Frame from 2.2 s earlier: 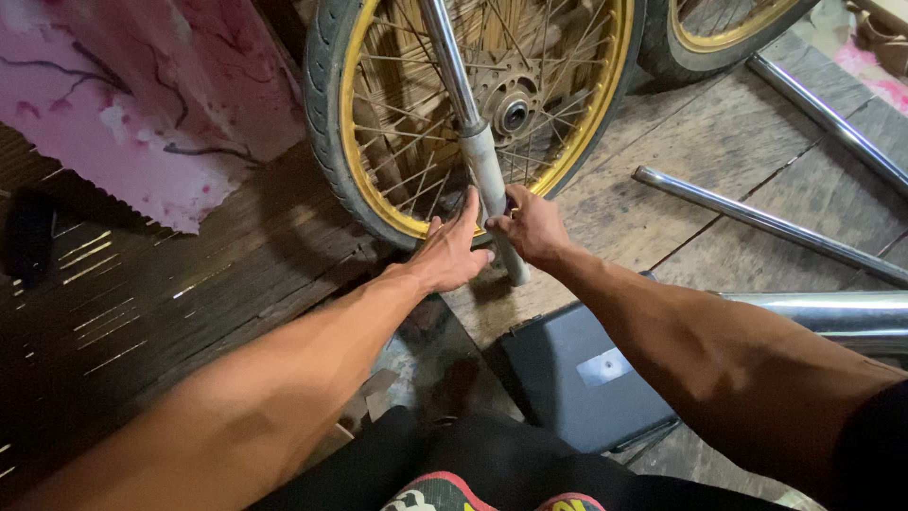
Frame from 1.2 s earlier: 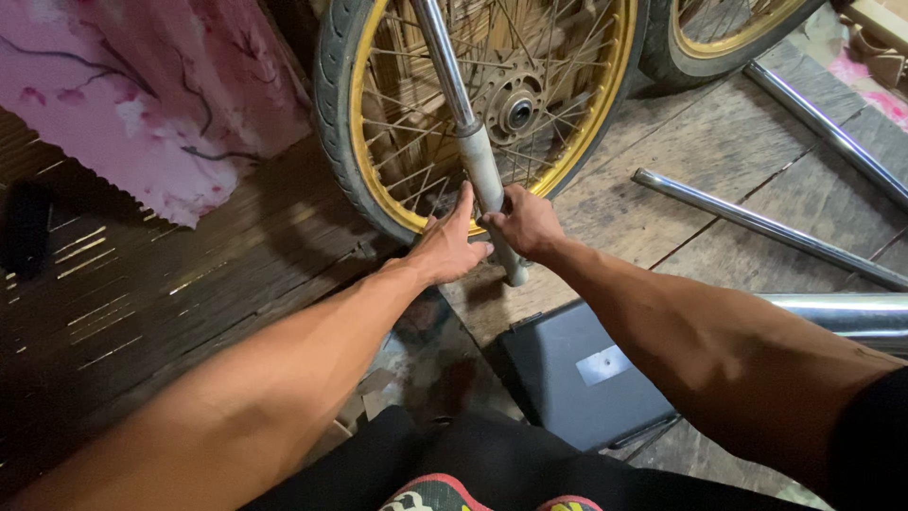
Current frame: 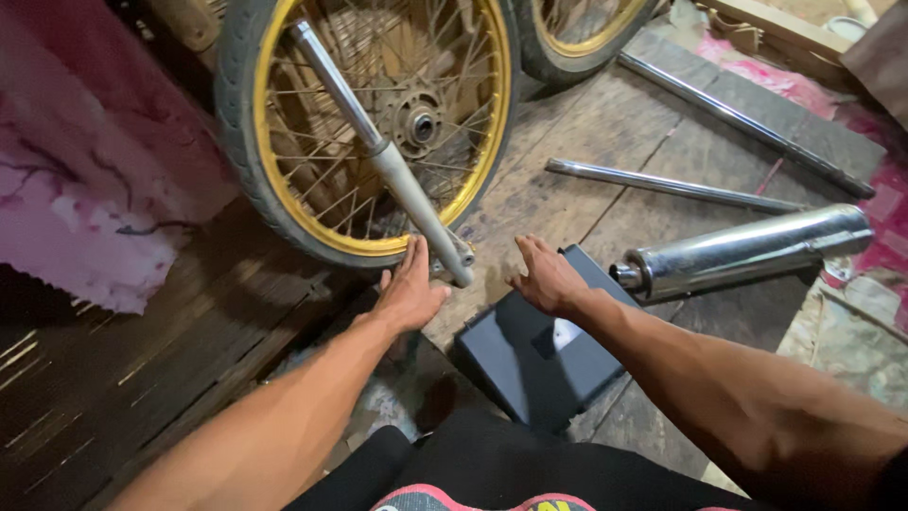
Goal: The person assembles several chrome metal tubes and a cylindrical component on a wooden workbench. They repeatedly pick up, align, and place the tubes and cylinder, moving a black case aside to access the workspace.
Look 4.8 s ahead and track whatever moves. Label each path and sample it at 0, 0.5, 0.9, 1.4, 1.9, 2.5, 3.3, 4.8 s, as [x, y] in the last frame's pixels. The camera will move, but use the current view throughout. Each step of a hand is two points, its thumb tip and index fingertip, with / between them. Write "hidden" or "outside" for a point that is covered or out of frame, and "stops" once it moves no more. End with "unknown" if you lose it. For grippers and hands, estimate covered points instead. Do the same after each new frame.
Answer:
left hand: [447, 293]/[415, 236] [539, 318]/[504, 259] [590, 312]/[554, 252] [621, 293]/[589, 234] [651, 298]/[621, 238] [678, 326]/[638, 266] [840, 334]/[783, 281] outside/[906, 223]
right hand: [511, 278]/[522, 236] [598, 310]/[610, 268] [644, 313]/[657, 270] [676, 308]/[692, 267] [712, 316]/[727, 277] [756, 338]/[765, 298] outside outside

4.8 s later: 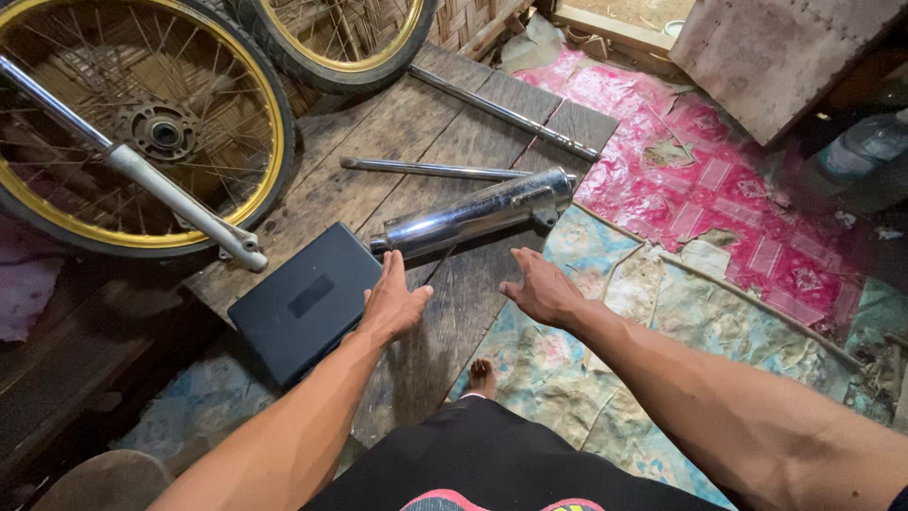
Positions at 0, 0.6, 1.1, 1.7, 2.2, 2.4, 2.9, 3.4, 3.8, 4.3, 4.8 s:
left hand: [429, 288]/[391, 249] [467, 196]/[429, 165] [475, 163]/[435, 140] [475, 139]/[436, 120] [507, 103]/[464, 91] [529, 94]/[485, 85] [553, 78]/[506, 71] [557, 74]/[511, 69] [550, 64]/[507, 62] [543, 60]/[502, 59] [560, 41]/[519, 46]
right hand: [504, 286]/[518, 248] [537, 194]/[546, 163] [540, 153]/[545, 127] [533, 130]/[537, 107] [562, 98]/[559, 77] [582, 88]/[574, 68] [603, 72]/[591, 57] [602, 76]/[590, 60] [595, 74]/[585, 63] [588, 76]/[576, 67] [593, 49]/[580, 42]

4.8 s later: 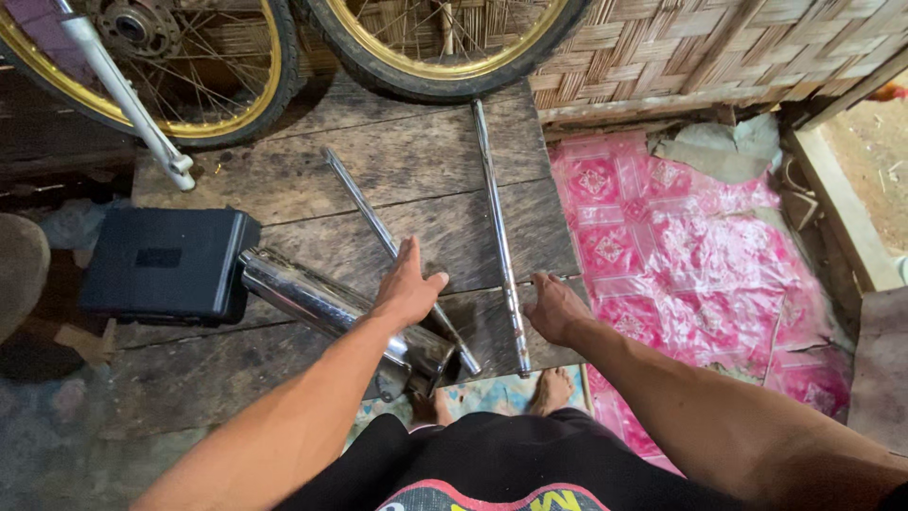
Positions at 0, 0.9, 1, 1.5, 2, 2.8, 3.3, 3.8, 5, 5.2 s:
long chrome tube with a rusty end: [499, 231] [499, 231] [499, 231] [499, 231] [499, 231] [499, 231] [499, 231] [456, 231] [388, 284] [366, 288]
left hand: [442, 275]/[407, 236] [517, 268]/[462, 249] [519, 267]/[464, 247] [483, 254]/[438, 238] [462, 258]/[416, 247] [467, 270]/[457, 266] [467, 276]/[452, 259] [466, 278]/[451, 258] [351, 348]/[345, 314] [314, 368]/[314, 322]
right hand: [525, 306]/[536, 278] [585, 256]/[574, 223] [587, 253]/[575, 220] [534, 223]/[521, 196] [503, 205]/[486, 183] [468, 170]/[451, 180] [454, 174]/[457, 176] [466, 176]/[460, 181] [443, 236]/[438, 237] [425, 245]/[421, 243]

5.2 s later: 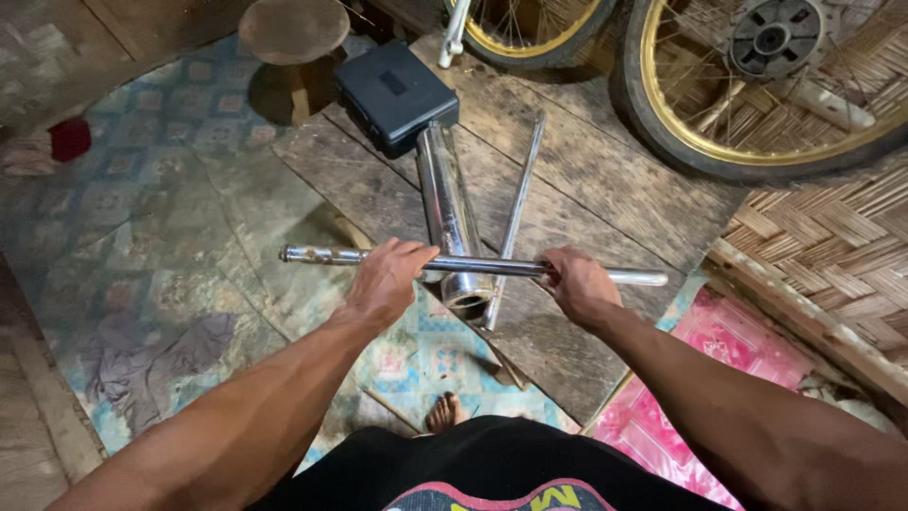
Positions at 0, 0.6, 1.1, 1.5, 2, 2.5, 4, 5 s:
long chrome tube with a rusty end: [477, 265] [365, 198] [308, 148] [272, 88] [243, 3] outside outside outside
left hand: [404, 275]/[434, 248] [349, 228]/[371, 210] [314, 208]/[337, 180] [292, 162]/[317, 133] [289, 94]/[311, 77] [278, 38]/[302, 32] outside outside
right hand: [548, 277]/[546, 273] [474, 238]/[474, 227] [444, 203]/[444, 199] [418, 173]/[420, 171] [398, 123]/[398, 118] [365, 89]/[366, 86] [348, 49]/[352, 45] [329, 35]/[342, 24]

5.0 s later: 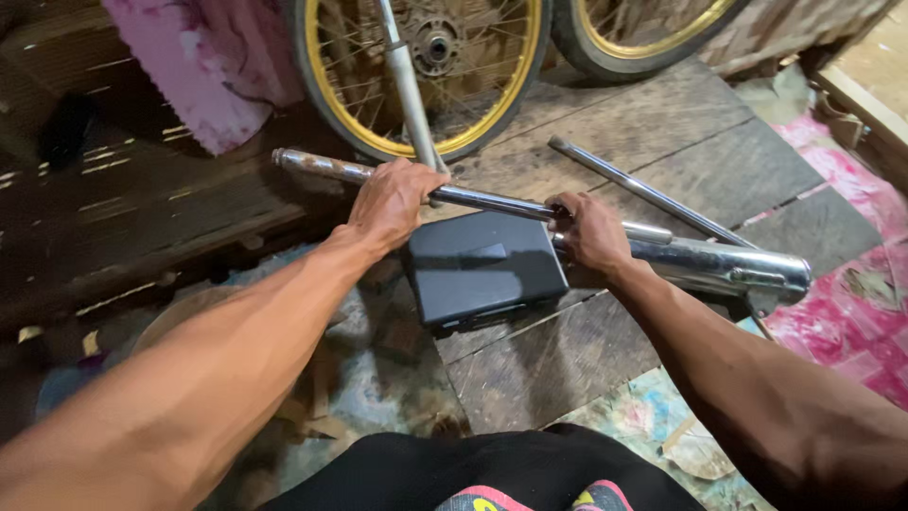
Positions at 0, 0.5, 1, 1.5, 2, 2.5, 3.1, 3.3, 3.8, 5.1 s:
long chrome tube with a rusty end: [482, 200] [486, 187] [460, 174] [446, 148] [396, 104] [327, 59] [320, 58] [325, 64] [331, 71] [326, 77]
left hand: [419, 196]/[445, 181] [431, 192]/[456, 163] [400, 159]/[428, 147] [397, 119]/[422, 120] [354, 68]/[369, 71] [291, 37]/[308, 40] [294, 44]/[312, 47] [301, 46]/[316, 53] [311, 53]/[304, 55] [292, 89]/[320, 54]
right hand: [568, 229]/[552, 208] [570, 222]/[559, 202] [533, 212]/[527, 203] [500, 209]/[502, 197] [448, 171]/[443, 158] [363, 139]/[375, 128] [354, 159]/[357, 141] [354, 172]/[359, 144] [345, 182]/[354, 150] [345, 193]/[364, 178]

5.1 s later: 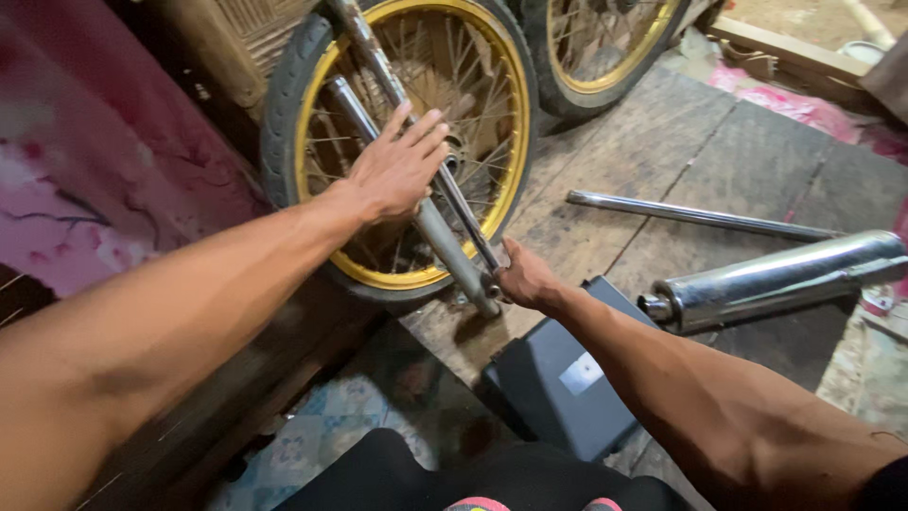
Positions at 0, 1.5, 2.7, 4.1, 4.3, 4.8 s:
long chrome tube with a rusty end: [434, 163] [374, 122] stops
left hand: [421, 189]/[442, 145] [618, 321]/[586, 274] [699, 310]/[658, 262] [892, 219]/[827, 184] [879, 185]/[817, 157] [832, 102]/[784, 78]
right hand: [501, 270]/[500, 247] [704, 313]/[711, 274] [797, 308]/[802, 272] outside outside outside

